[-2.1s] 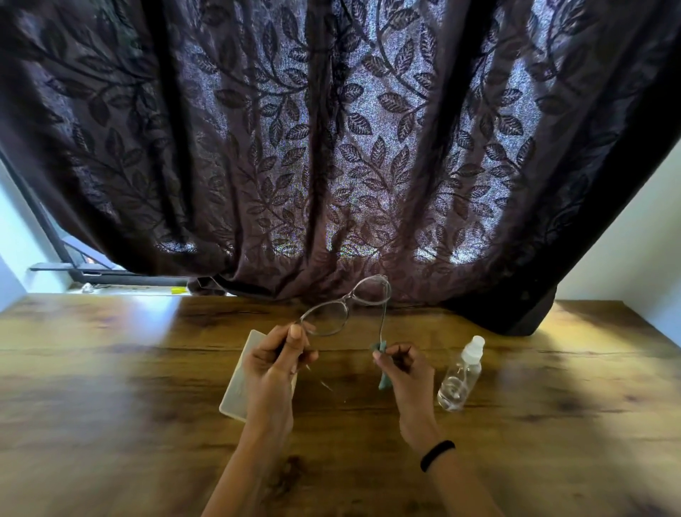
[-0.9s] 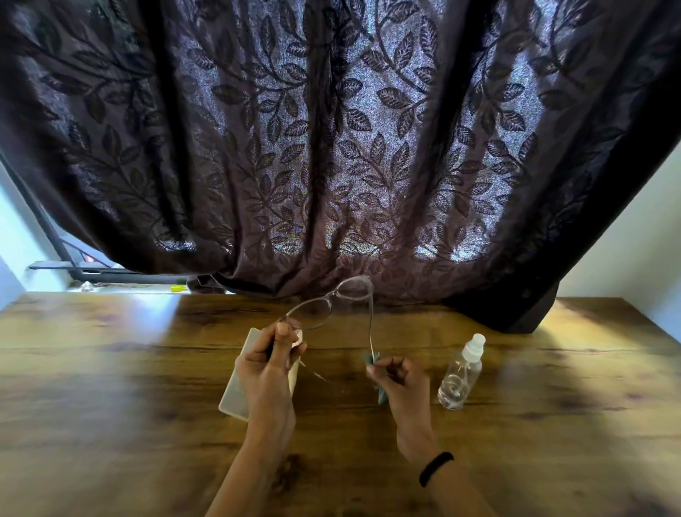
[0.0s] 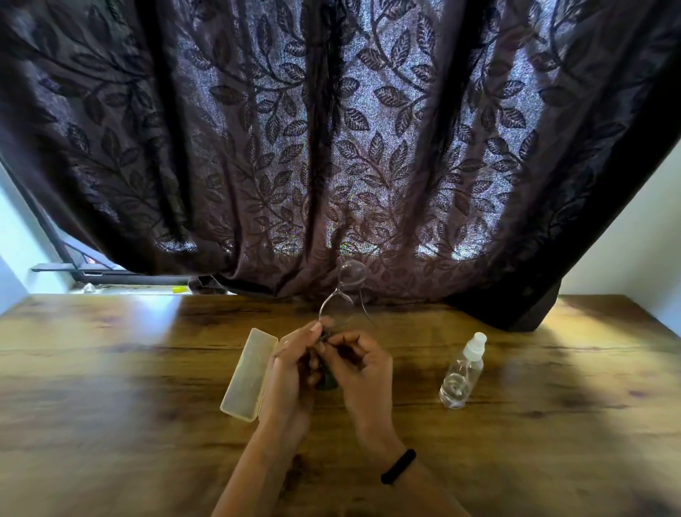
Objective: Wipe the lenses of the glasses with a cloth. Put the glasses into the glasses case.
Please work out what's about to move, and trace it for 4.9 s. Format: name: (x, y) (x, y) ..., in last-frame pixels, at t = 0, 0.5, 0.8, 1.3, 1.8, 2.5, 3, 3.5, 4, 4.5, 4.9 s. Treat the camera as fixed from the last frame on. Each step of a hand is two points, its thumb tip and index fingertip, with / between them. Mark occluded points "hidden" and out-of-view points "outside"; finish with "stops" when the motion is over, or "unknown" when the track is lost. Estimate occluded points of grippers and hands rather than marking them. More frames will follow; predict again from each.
clear-framed eyeglasses: (343, 291) (343, 289) (338, 289) (340, 293) (355, 299) (343, 295) (339, 302) (348, 365) (343, 372) stops
teal cleaning cloth: (328, 376) (345, 381) (372, 385) (356, 374) (336, 370) (382, 393) (394, 399) stops
left hand: (324, 331)/(335, 323) (315, 318)/(328, 321) (311, 323)/(323, 325) (308, 323)/(322, 326) (324, 326)/(336, 331) (315, 330)/(326, 331) (296, 324)/(311, 329) (305, 347)/(321, 343) (303, 351)/(300, 318) (305, 355)/(311, 323) (309, 368)/(325, 353)
right hand: (319, 346)/(325, 344) (329, 373)/(336, 372) (352, 386)/(358, 379) (345, 377)/(356, 361) (325, 351)/(332, 342) (361, 395)/(364, 385) (389, 365)/(385, 357) (414, 330)/(399, 330) (392, 356)/(391, 334) (385, 364)/(375, 352) (383, 352)/(387, 339)

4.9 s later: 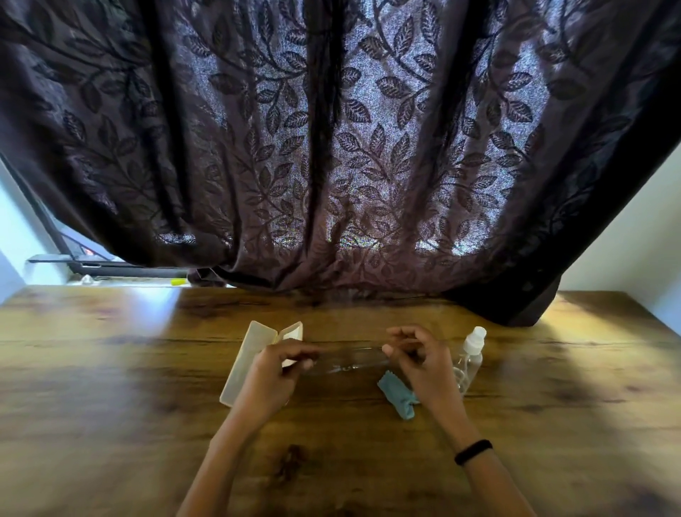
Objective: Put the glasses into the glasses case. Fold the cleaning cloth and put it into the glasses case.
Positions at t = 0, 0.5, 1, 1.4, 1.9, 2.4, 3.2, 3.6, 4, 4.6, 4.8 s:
clear-framed eyeglasses: (343, 365) (291, 334) (269, 353) (280, 362) (279, 362) (275, 366) stops
teal cleaning cloth: (398, 394) (398, 394) (398, 394) (398, 394) (398, 394) (398, 394) (398, 394) (394, 397) (390, 394) (371, 356) (370, 361)
left hand: (309, 361)/(325, 346) (266, 362)/(278, 338) (282, 395)/(252, 345) (297, 399)/(277, 357) (297, 396)/(280, 356) (295, 393)/(280, 357) (345, 368)/(332, 342) (385, 385)/(379, 360) (386, 383)/(385, 367) (359, 349)/(355, 352) (354, 340)/(359, 349)
right hand: (383, 345)/(386, 333) (320, 310)/(317, 297) (285, 324)/(289, 324) (294, 334)/(301, 333) (290, 334)/(294, 332) (300, 323)/(301, 323) (403, 359)/(399, 360) (403, 377)/(396, 365) (383, 371)/(384, 350) (387, 350)/(385, 350) (389, 349)/(385, 347)

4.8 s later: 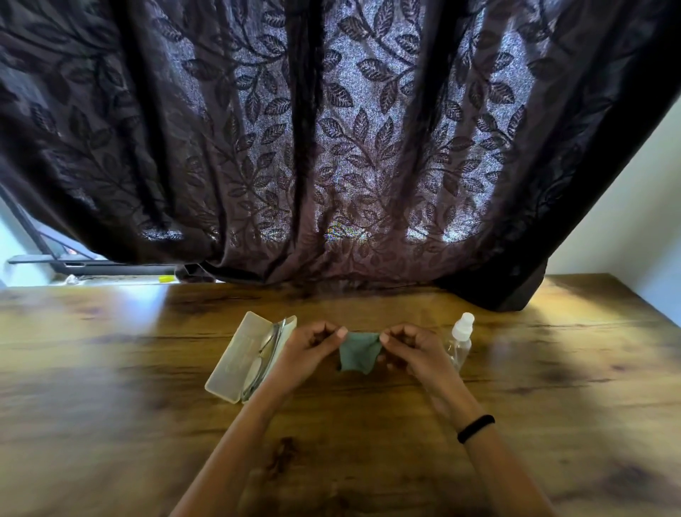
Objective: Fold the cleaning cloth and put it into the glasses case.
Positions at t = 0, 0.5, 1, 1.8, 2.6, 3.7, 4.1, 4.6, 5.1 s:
clear-framed eyeglasses: (264, 358) (264, 358) (264, 358) (264, 358) (264, 358) (264, 358) (264, 358) (264, 358) (281, 368)
teal cleaning cloth: (360, 351) (357, 365) (357, 374) (360, 372) (364, 382) (262, 337) (256, 348) (269, 351) (276, 355)
translucent glasses case: (251, 358) (251, 358) (251, 358) (251, 358) (251, 358) (251, 358) (248, 360) (254, 359) (270, 361)
left hand: (343, 330)/(349, 339) (339, 331)/(342, 341) (343, 369)/(342, 337) (343, 367)/(345, 343) (333, 370)/(349, 360) (252, 338)/(248, 330) (231, 345)/(231, 342) (232, 334)/(246, 346) (253, 351)/(258, 347)
right hand: (378, 338)/(375, 336) (369, 344)/(367, 332) (371, 359)/(366, 353) (375, 357)/(373, 356) (391, 368)/(380, 362) (265, 317)/(269, 314) (247, 333)/(250, 332) (269, 332)/(269, 329) (297, 357)/(299, 346)

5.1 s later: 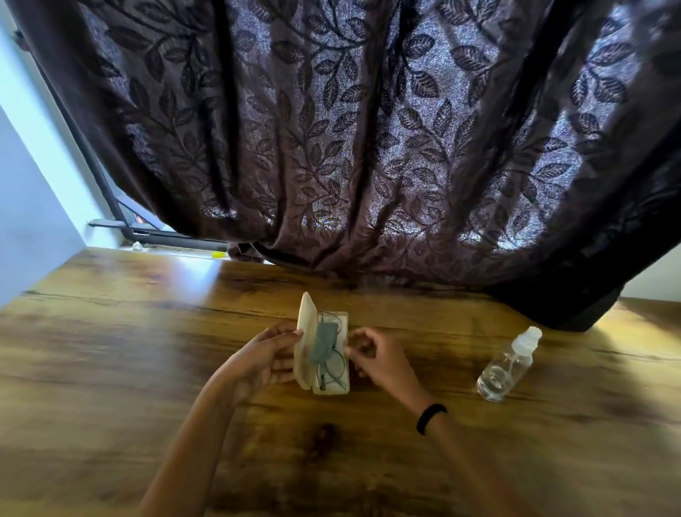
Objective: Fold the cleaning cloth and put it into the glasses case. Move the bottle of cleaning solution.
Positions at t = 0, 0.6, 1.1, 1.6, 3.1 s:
translucent glasses case: (321, 348) (330, 351) (338, 350) stops
clear spray bottle: (508, 367) (508, 367) (508, 367) (508, 367) (465, 331)
left hand: (302, 335)/(306, 332) (337, 340)/(314, 322) (355, 348)/(327, 326) (362, 348)/(325, 316) (474, 326)/(473, 307)
right hand: (343, 347)/(345, 336) (349, 368)/(349, 349) (364, 369)/(353, 363) (368, 364)/(354, 359) (475, 330)/(481, 315)

